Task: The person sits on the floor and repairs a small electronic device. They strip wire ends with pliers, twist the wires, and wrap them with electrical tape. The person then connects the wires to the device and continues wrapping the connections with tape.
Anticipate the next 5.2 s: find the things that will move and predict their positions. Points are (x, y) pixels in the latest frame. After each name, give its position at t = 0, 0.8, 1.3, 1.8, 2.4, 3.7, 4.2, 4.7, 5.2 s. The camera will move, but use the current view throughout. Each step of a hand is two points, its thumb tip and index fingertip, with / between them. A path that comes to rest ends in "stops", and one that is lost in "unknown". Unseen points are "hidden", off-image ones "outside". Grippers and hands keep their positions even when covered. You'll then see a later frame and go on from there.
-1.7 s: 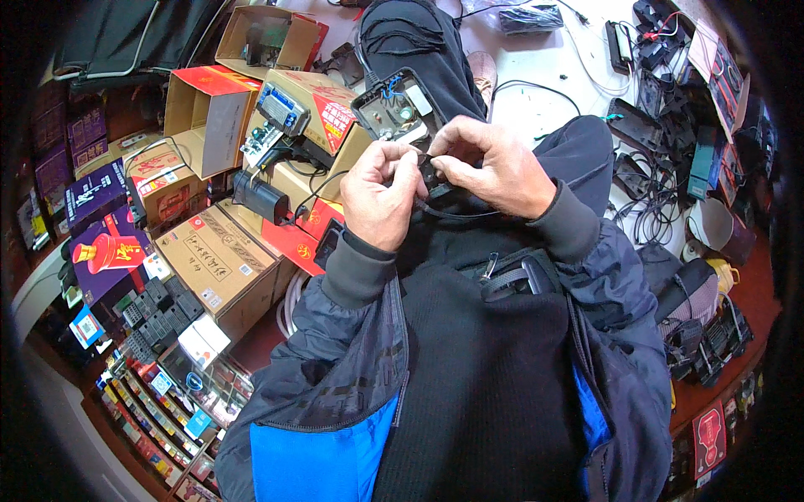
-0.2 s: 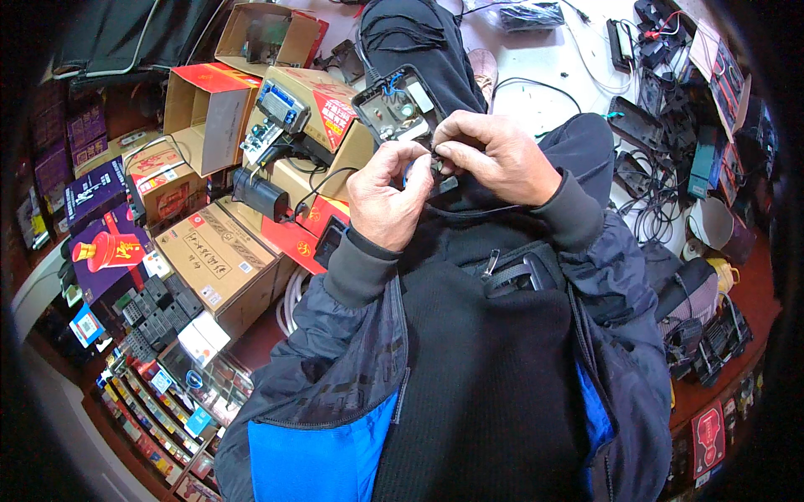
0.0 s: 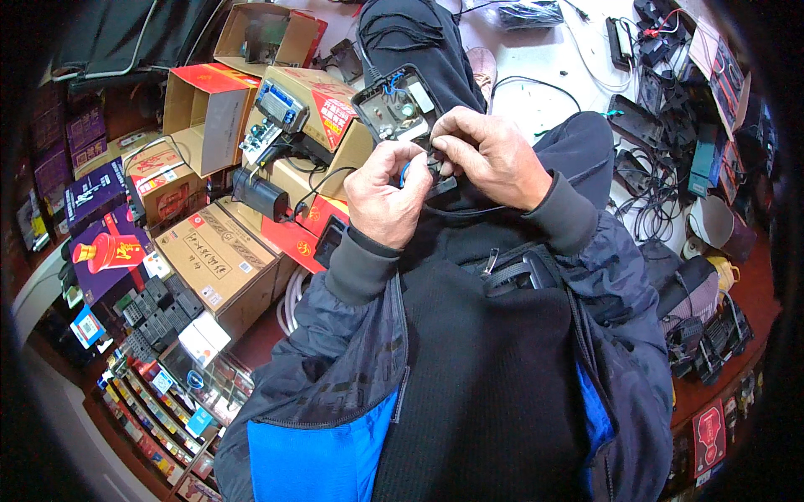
black power cord with blue wire ends: (430, 205) (429, 205) (430, 212) (431, 212) (433, 207) (434, 207) (435, 197) (438, 197) (449, 204)
left hand: (423, 157)/(422, 153) (420, 152)/(418, 152) (420, 164)/(424, 152) (420, 169)/(422, 153) (421, 162)/(422, 155) (418, 165)/(420, 153) (416, 174)/(414, 154) (420, 177)/(413, 155) (384, 169)/(366, 145)
right hand: (439, 142)/(437, 142) (441, 167)/(439, 158) (430, 160)/(430, 138) (433, 162)/(439, 148) (448, 156)/(443, 148) (436, 167)/(441, 154) (439, 162)/(447, 152) (440, 162)/(439, 151) (479, 152)/(474, 130)

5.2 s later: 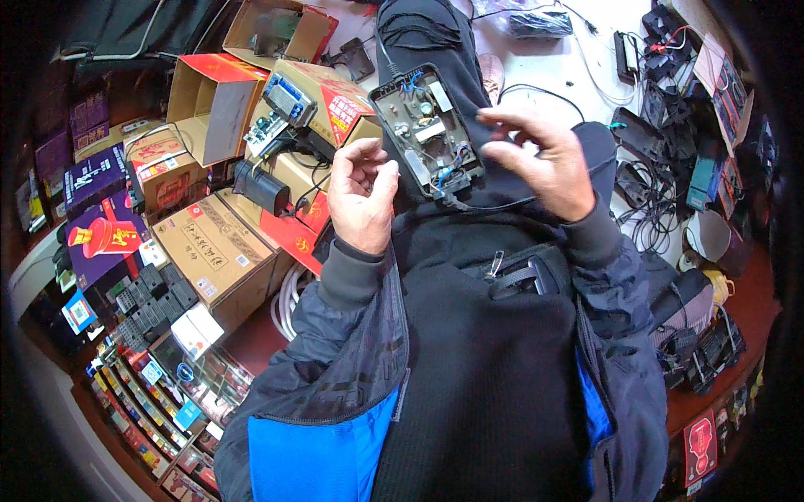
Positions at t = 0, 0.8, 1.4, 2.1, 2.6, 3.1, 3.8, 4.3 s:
open black charger case with circuit board: (425, 131) (429, 134) (452, 16) (455, 37) (463, 39) (472, 43) (480, 45) (479, 47)
black power cord with blue wire ends: (457, 203) (504, 137) (593, 93) (568, 99) (584, 106) (589, 103) (583, 90) (556, 88)
left hand: (393, 166)/(376, 141) (421, 145)/(415, 128) (444, 49)/outside (455, 67)/(494, 24) (461, 69)/(496, 26) (469, 74)/(497, 27) (481, 76)/(502, 37) (483, 78)/(497, 44)
right hand: (489, 154)/(485, 132) (511, 162)/(507, 138) (589, 124)/(587, 65) (561, 118)/(572, 65) (570, 113)/(568, 89) (569, 101)/(570, 95) (557, 84)/(564, 78) (551, 91)/(539, 71)

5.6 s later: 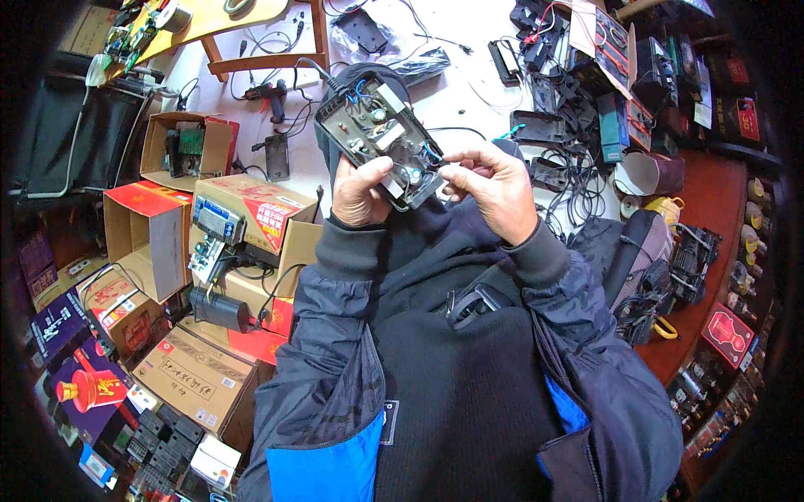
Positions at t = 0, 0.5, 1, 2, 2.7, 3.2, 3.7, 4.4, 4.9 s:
open black charger case with circuit board: (382, 138) (376, 138) (374, 140) (374, 138) (373, 141) (382, 138) (397, 144) (402, 159) (379, 100)
black power cord with blue wire ends: (450, 173) (445, 182) (442, 190) (440, 184) (439, 181) (452, 181) (466, 184) (473, 195) (452, 148)
left hand: (384, 160)/(385, 114) (378, 162)/(374, 101) (375, 164)/(371, 101) (375, 161)/(370, 99) (374, 161)/(375, 101) (382, 159)/(387, 101) (351, 136)/(378, 106) (341, 114)/(356, 103) (290, 98)/(379, 48)
right hand: (449, 170)/(440, 159) (447, 172)/(450, 158) (443, 178)/(440, 181) (441, 180)/(440, 186) (436, 178)/(424, 148) (443, 168)/(429, 144) (453, 169)/(439, 142) (465, 189)/(445, 151) (444, 136)/(427, 100)

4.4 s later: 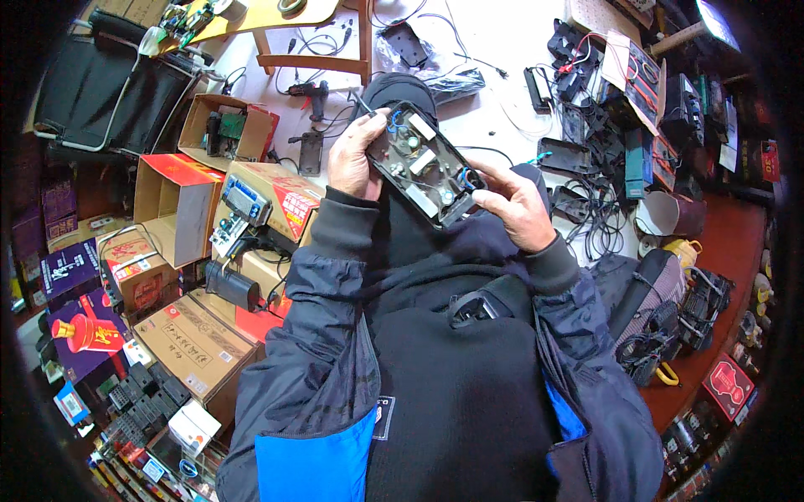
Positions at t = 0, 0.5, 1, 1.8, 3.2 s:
open black charger case with circuit board: (422, 164) (406, 107) (413, 112) (411, 111) (402, 109)
black power cord with blue wire ends: (485, 206) (469, 159) (474, 156) (474, 157) (467, 151)
left hand: (372, 116)/(387, 108) (326, 94)/(412, 60) (344, 93)/(416, 68) (348, 97)/(413, 68) (337, 105)/(401, 69)
right hand: (477, 199)/(463, 162) (462, 146)/(451, 112) (467, 146)/(457, 117) (452, 151)/(456, 110) (573, 216)/(574, 211)

